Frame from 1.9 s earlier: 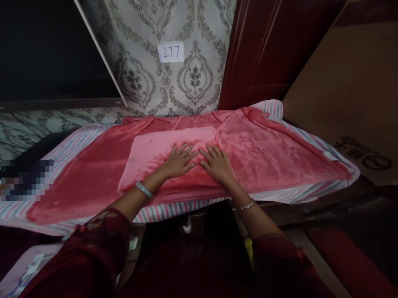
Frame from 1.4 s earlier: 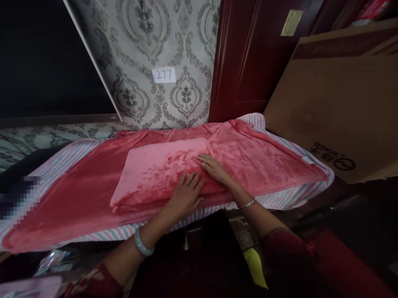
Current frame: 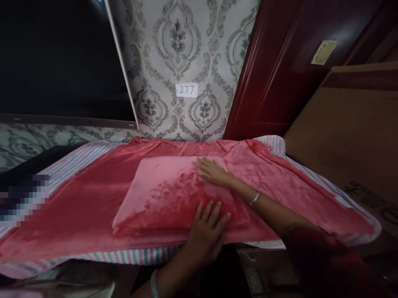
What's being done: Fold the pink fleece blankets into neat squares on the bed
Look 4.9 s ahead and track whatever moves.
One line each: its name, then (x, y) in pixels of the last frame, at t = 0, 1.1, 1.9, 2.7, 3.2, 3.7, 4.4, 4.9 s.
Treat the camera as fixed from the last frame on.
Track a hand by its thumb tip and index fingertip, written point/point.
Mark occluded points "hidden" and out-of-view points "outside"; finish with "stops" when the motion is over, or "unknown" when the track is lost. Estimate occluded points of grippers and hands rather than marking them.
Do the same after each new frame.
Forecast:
left hand: (224, 236)/(229, 216) (209, 238)/(211, 216) (185, 233)/(185, 215) (183, 237)/(182, 216) (160, 236)/(160, 219) (159, 235)/(159, 220) (156, 233)/(157, 215) (135, 231)/(130, 210)
right hand: (198, 172)/(193, 162) (184, 167)/(182, 159) (167, 174)/(162, 165) (167, 168)/(165, 161) (141, 201)/(133, 193) (146, 171)/(144, 166) (184, 190)/(180, 179) (236, 227)/(236, 205)

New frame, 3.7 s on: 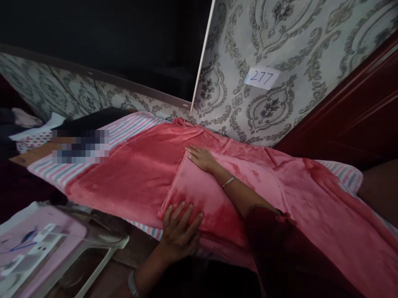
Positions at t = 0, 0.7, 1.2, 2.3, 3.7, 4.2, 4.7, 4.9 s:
left hand: (198, 230)/(202, 215) (195, 226)/(203, 211) (178, 218)/(175, 193) (173, 205)/(163, 187) (174, 188)/(167, 171) unknown
right hand: (188, 155)/(185, 148) (236, 195)/(229, 179) (289, 262)/(295, 236) (312, 265)/(301, 239) (297, 235)/(287, 216) (274, 191)/(268, 183) (273, 192)/(271, 193) (289, 211)/(286, 217)

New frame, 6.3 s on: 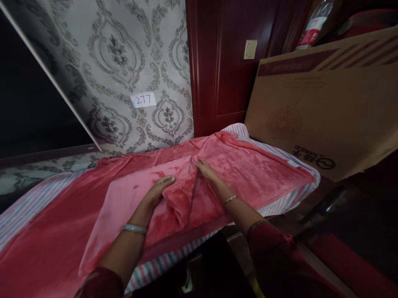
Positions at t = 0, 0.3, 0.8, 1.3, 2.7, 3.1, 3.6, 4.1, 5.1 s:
left hand: (178, 179)/(176, 182) (173, 178)/(172, 181) (187, 193)/(190, 179) (196, 202)/(204, 188) (175, 177)/(174, 172) (177, 178)/(177, 167) stops
right hand: (194, 164)/(192, 159) (193, 164)/(190, 163) (193, 164)/(195, 166) (197, 161)/(199, 167) (196, 162)/(195, 160) (194, 163)/(197, 165) (193, 163)/(196, 163) (193, 163)/(195, 161) (189, 167)/(189, 166)

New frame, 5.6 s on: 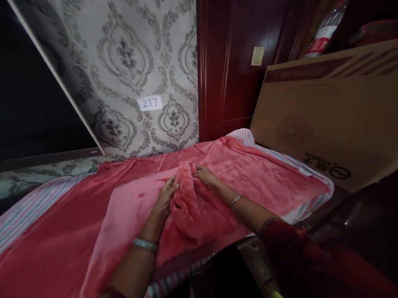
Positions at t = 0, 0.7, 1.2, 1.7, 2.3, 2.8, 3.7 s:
left hand: (182, 184)/(181, 171) (185, 186)/(185, 173) (185, 185)/(185, 172) (185, 184)/(184, 172) (205, 206)/(209, 193) (148, 186)/(145, 178) (138, 194)/(133, 185)
right hand: (190, 174)/(191, 172) (195, 171)/(198, 174) (200, 192)/(206, 191) (209, 192)/(210, 191) (197, 179)/(191, 170) (178, 169)/(179, 162) (192, 176)/(194, 168)

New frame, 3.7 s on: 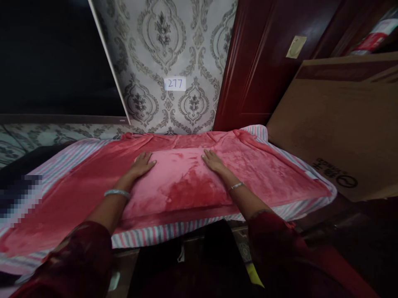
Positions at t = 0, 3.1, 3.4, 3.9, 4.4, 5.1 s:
right hand: (202, 156)/(204, 151) (217, 165)/(216, 162) (221, 177)/(220, 167) (225, 180)/(225, 172) unknown

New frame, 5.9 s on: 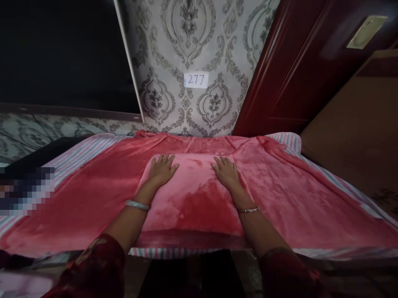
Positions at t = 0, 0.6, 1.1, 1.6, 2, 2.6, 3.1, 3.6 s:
left hand: (177, 164)/(173, 156) (176, 164)/(172, 156) (193, 171)/(192, 160) (193, 173)/(192, 161) (195, 204)/(193, 184) (178, 202)/(177, 187) (161, 200)/(156, 185) (145, 218)/(139, 194)
right hand: (213, 164)/(214, 158) (214, 164)/(214, 158) (198, 168)/(198, 160) (198, 170)/(198, 160) (202, 205)/(202, 186) (216, 205)/(214, 189) (233, 206)/(232, 189) (251, 227)/(256, 201)

